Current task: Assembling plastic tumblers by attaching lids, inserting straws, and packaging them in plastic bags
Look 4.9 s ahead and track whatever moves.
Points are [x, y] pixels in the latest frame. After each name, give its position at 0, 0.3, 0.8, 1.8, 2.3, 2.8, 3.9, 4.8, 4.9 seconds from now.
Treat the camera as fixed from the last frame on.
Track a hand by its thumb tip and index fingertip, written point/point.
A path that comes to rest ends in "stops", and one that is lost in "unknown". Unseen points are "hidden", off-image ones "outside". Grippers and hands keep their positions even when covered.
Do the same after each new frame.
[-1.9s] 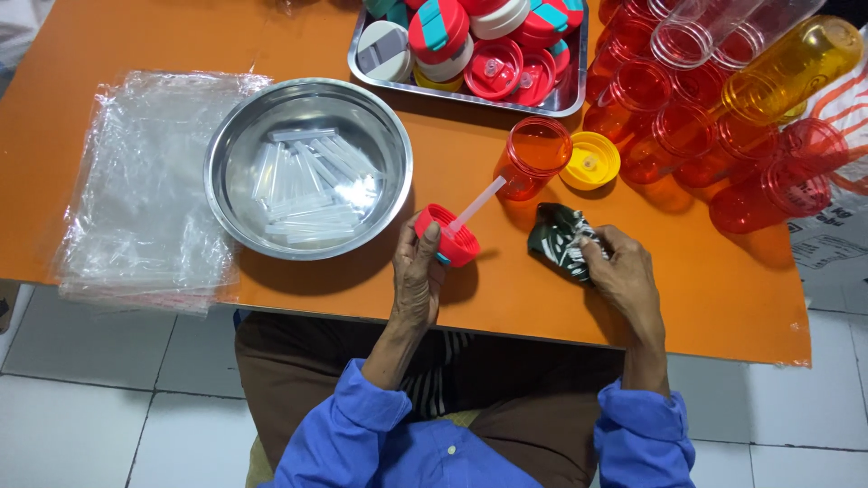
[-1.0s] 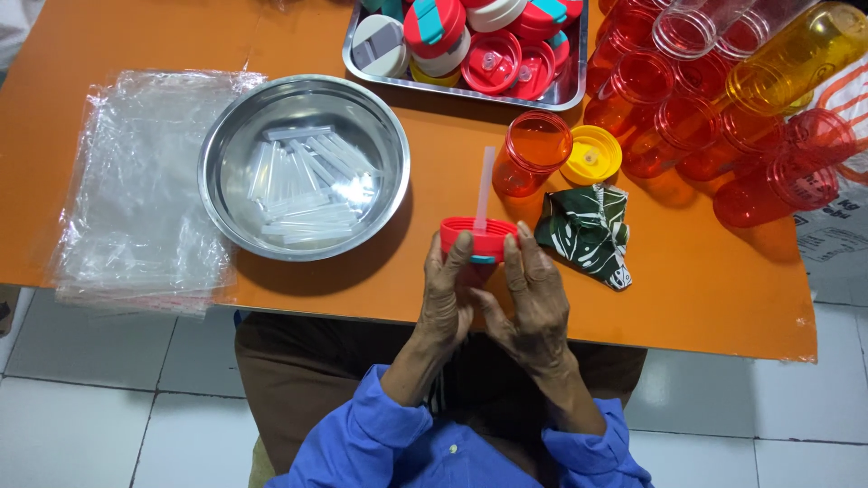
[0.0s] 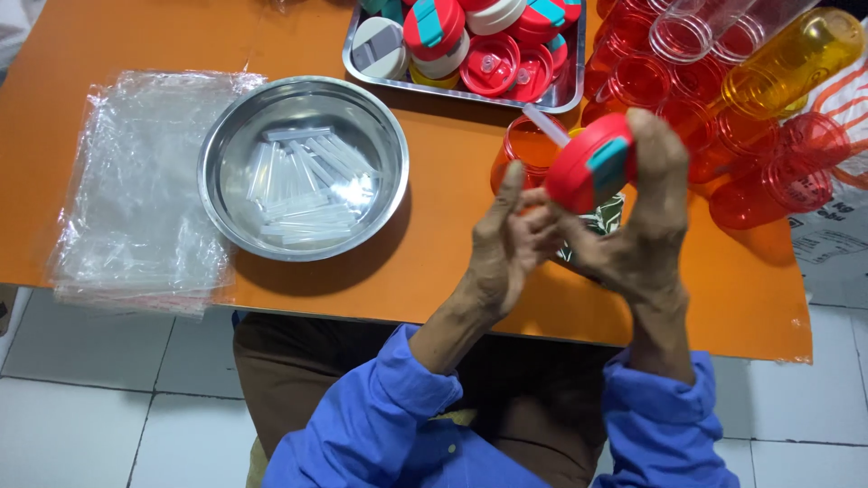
red and teal lid with straw: [593, 164] [610, 130] [557, 128] [536, 156] stops
translucent red tumbler: [526, 153] [526, 153] [526, 165] [525, 188] stops
left hand: [511, 171]/[552, 200] [544, 210]/[480, 159] [561, 179]/[514, 127] [552, 196]/[506, 142] [550, 191]/[513, 141] [548, 191]/[511, 141] [544, 193]/[511, 148] stops
right hand: [552, 195]/[643, 120] [581, 172]/[636, 61] [544, 166]/[552, 81] [530, 187]/[520, 105] [512, 173]/[535, 122] [527, 196]/[521, 99] [534, 194]/[521, 109] [520, 193]/[516, 114] [510, 183]/[529, 119]

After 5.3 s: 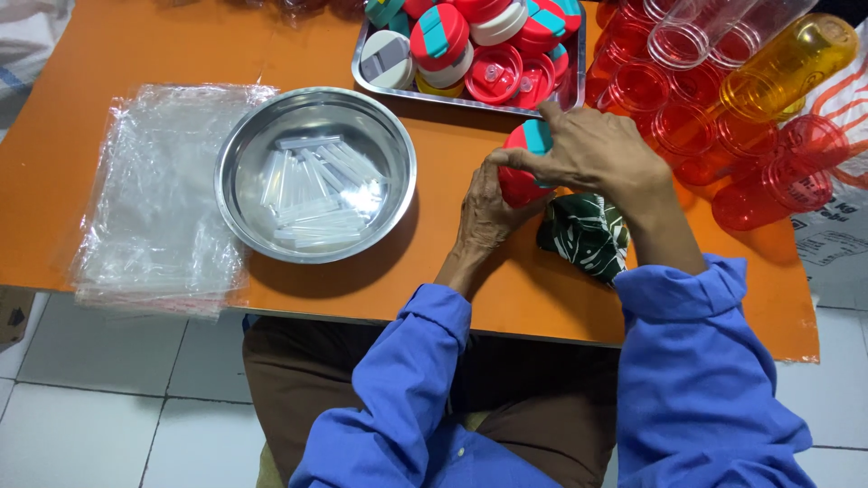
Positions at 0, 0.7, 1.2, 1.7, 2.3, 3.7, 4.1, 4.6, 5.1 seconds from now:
right hand: [496, 160]/[545, 121] [516, 201]/[524, 118] [534, 204]/[516, 119] [532, 211]/[519, 116] [526, 213]/[519, 116] [514, 196]/[523, 115] [510, 193]/[525, 112] [502, 198]/[533, 93] [509, 188]/[546, 102]

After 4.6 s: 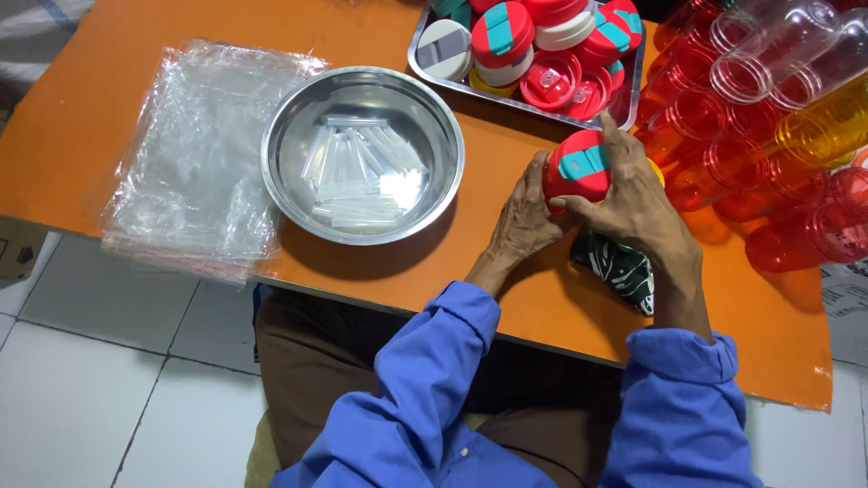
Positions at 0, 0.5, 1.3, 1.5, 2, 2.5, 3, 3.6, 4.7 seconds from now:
left hand: [586, 210]/[554, 153] [584, 208]/[557, 160] [581, 205]/[556, 160] [577, 211]/[552, 160] [550, 222]/[545, 153] [552, 218]/[547, 155] [553, 223]/[544, 150] [549, 220]/[534, 167] [440, 285]/[436, 259]
right hand: [552, 206]/[602, 105] [561, 197]/[615, 115] [557, 192]/[610, 125] [556, 197]/[611, 130] [537, 206]/[644, 147] [543, 204]/[638, 148] [539, 201]/[636, 147] [541, 205]/[631, 158] [469, 267]/[480, 254]

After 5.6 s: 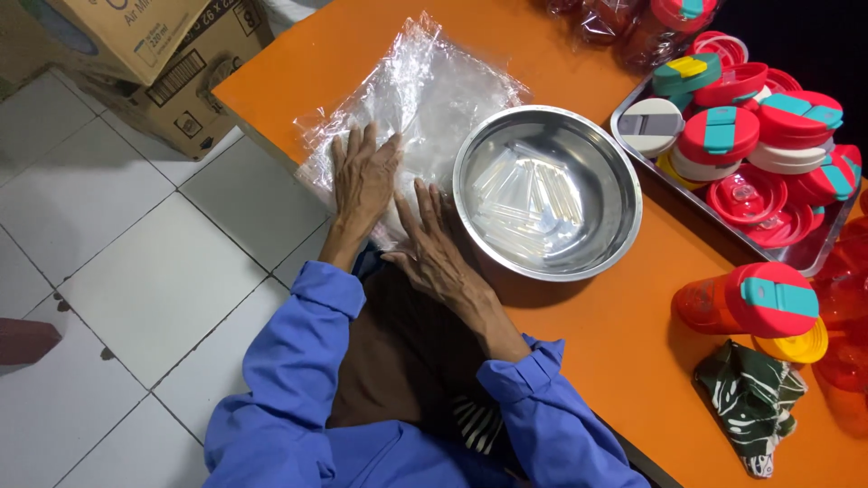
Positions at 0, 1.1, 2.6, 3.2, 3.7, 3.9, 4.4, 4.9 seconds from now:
clear plastic bag: [404, 129] [373, 59] [609, 231] [608, 234] [602, 233] [607, 238] [665, 271] [649, 343]
steel bowl of straws: [547, 192] [547, 192] [547, 192] [543, 189] [534, 177] [551, 182] stops
left hand: [401, 152]/[398, 133] [365, 75]/[393, 67] [610, 322]/[592, 238] [537, 268]/[554, 257] [515, 254]/[531, 232] [531, 275]/[547, 225] [589, 252]/[591, 199] [652, 294]/[665, 275]
right hand: [382, 258]/[395, 197] [405, 260]/[415, 219] [631, 262]/[629, 261] [639, 261]/[631, 261] [635, 258]/[632, 260] [643, 265]/[645, 249] [666, 335]/[695, 286] [762, 432]/[681, 341]

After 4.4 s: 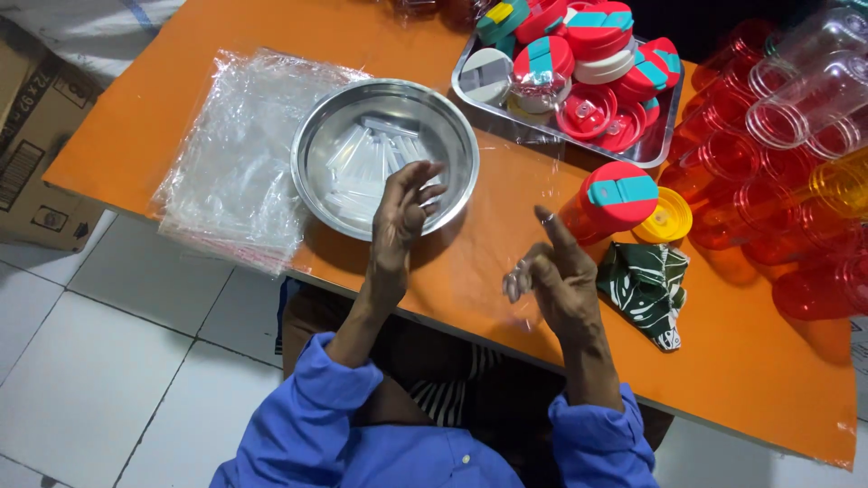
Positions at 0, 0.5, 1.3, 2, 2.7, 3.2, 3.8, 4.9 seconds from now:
clear plastic bag: [513, 203] [517, 272] [533, 260] [519, 235] [521, 228] [525, 200] [518, 242] [517, 261]
left hand: [413, 212]/[422, 161] [502, 228]/[509, 207] [514, 213]/[488, 190] [536, 247]/[528, 249] [516, 219]/[508, 220] [524, 215]/[531, 210] [515, 205]/[511, 222] [561, 215]/[573, 183]
right hand: [532, 260]/[541, 208] [619, 314]/[554, 260] [610, 255]/[601, 246] [531, 300]/[557, 257] [563, 254]/[556, 248] [559, 261]/[523, 241] [564, 256]/[542, 258] [568, 288]/[534, 276]

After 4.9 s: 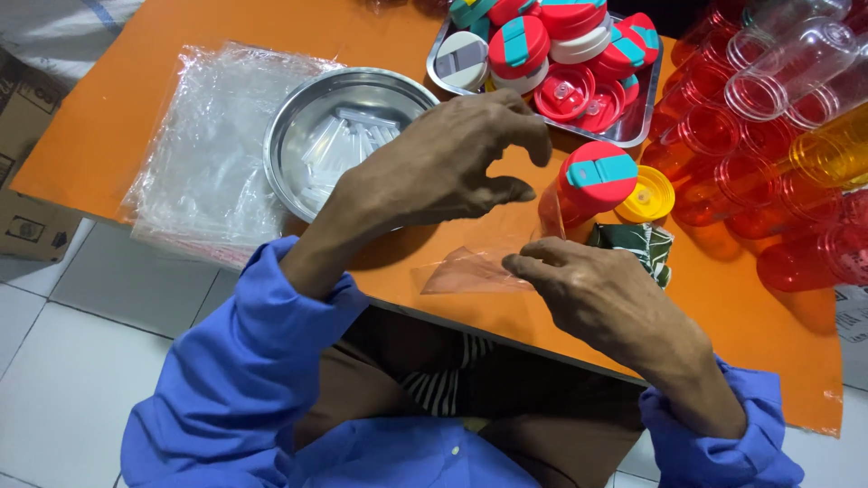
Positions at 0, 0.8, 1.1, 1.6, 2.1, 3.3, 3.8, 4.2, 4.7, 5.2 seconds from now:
red and teal lid with straw: [599, 175] [599, 175] [599, 175] [599, 175] [599, 175] [599, 175] [599, 172] [594, 171] [592, 170] [634, 149]
translucent red tumbler: [564, 203] [564, 203] [564, 203] [564, 203] [564, 203] [564, 203] [567, 200] [563, 200] [562, 199] [590, 172]
clear plastic bag: [491, 248] [507, 281] [523, 247] [512, 260] [509, 265] [504, 235] [502, 227] [499, 220] stops
left hand: [529, 199]/[539, 166] [485, 240]/[493, 248] [469, 223]/[465, 246] [485, 259]/[476, 249] [497, 252]/[493, 243] [499, 215]/[494, 209] [493, 200]/[487, 193] [485, 194]/[480, 189] [477, 184]/[483, 184] [469, 176]/[485, 179]
right hand: [543, 272]/[508, 262] [555, 273]/[549, 275] [530, 299]/[561, 294] [570, 302]/[564, 301] [582, 291]/[548, 281] [575, 228]/[565, 206] [603, 215]/[600, 130] [599, 212]/[585, 133] [581, 218]/[586, 131] [613, 193]/[643, 111]

